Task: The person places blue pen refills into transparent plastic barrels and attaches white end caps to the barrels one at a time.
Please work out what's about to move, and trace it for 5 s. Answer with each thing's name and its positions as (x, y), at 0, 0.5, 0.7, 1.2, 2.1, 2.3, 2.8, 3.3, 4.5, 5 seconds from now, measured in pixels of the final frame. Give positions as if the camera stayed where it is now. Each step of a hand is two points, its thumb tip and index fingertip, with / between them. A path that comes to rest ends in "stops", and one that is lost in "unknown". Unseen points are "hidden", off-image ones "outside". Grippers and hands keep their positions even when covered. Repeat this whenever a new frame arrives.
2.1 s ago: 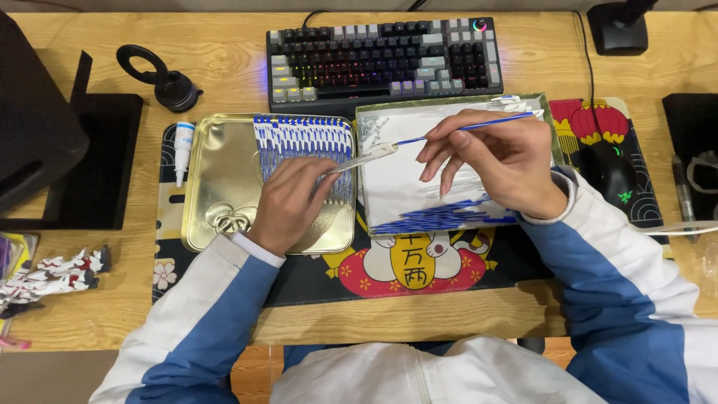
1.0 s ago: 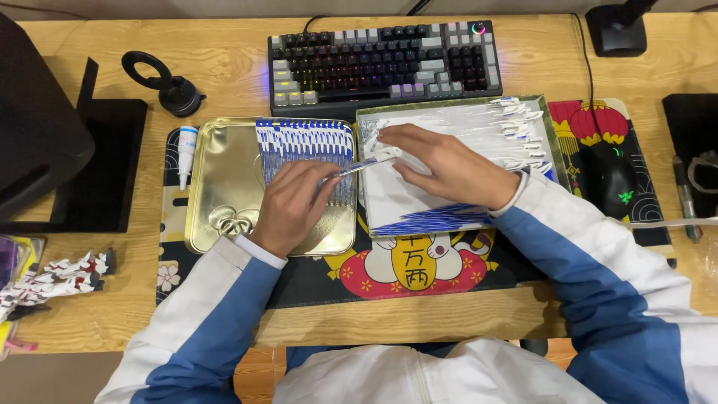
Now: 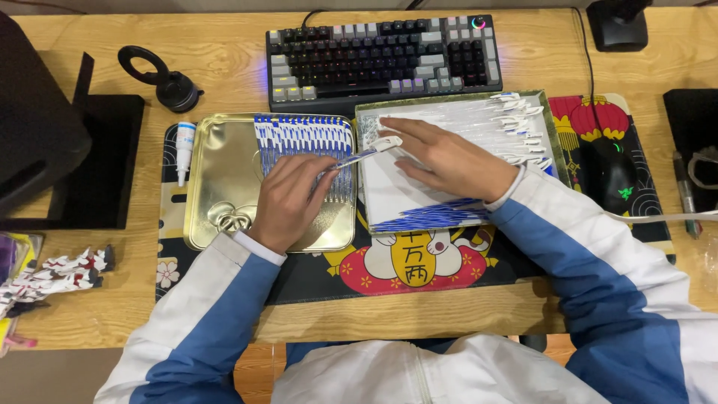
clear pen barrel with white clip: (363, 154) (361, 154) (362, 154) (364, 153) (368, 154) (369, 156) (370, 157) (373, 162) (379, 164) (377, 168)
thin blue pen refill: (357, 157) (355, 157) (356, 157) (357, 156) (362, 158) (362, 159) (364, 160) (366, 164) (372, 167) (370, 171)
blue pen end plunger: hidden hidden hidden (540, 186) (438, 145) (435, 133) (434, 139) (434, 148) (429, 138) (426, 152)
left hand: (334, 174)/(337, 162) (337, 172)/(337, 161) (337, 173)/(336, 162) (337, 171)/(336, 162) (335, 176)/(339, 163) (335, 176)/(339, 163) (334, 174)/(337, 163) (336, 177)/(339, 166) (344, 187)/(343, 179) (340, 188)/(340, 180)
right hand: (396, 162)/(385, 143) (526, 203)/(518, 192) (529, 208)/(522, 197) (529, 198)/(519, 186) (434, 143)/(431, 146) (425, 137)/(422, 131) (425, 142)/(422, 142) (420, 155)/(415, 146) (417, 140)/(421, 147) (407, 163)/(402, 156)

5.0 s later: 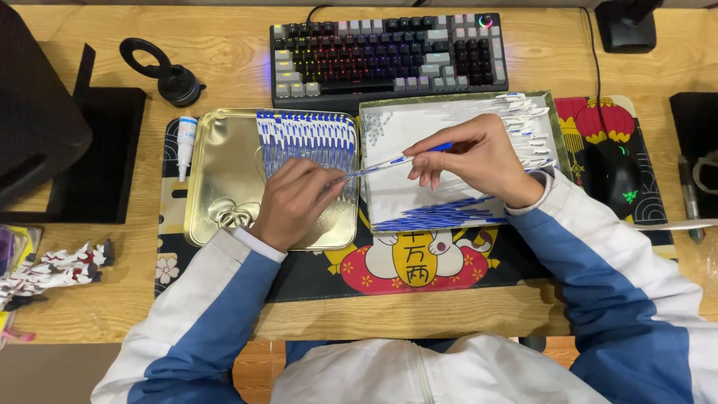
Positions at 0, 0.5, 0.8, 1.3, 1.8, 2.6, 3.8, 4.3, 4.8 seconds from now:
clear pen barrel with white clip: (381, 166) (379, 183) (381, 182) (390, 188) (385, 203) (254, 155) stops
thin blue pen refill: (375, 168) (372, 183) (374, 183) (381, 188) hidden hidden hidden hidden hidden
blue pen end plunger: (432, 150) (423, 180) (426, 182) (430, 185) (390, 203) (252, 120) stops
clear pen barrel with white clip: hidden hidden hidden hidden hidden hidden (469, 106) (452, 115) (364, 183)
left hand: (344, 185)/(343, 177) (345, 188)/(348, 181) (350, 191)/(351, 186) (354, 190)/(356, 185) (371, 207)/(379, 184) (258, 153)/(246, 137) (266, 143)/(256, 130) (260, 131)/(249, 112) (346, 192)/(354, 173)
right hand: (413, 161)/(408, 154) (417, 187)/(399, 180) (415, 184)/(401, 175) (401, 194)/(388, 185) (385, 208)/(365, 201) (438, 130)/(436, 140) (478, 122)/(486, 115) (457, 125)/(466, 111) (374, 187)/(362, 180)

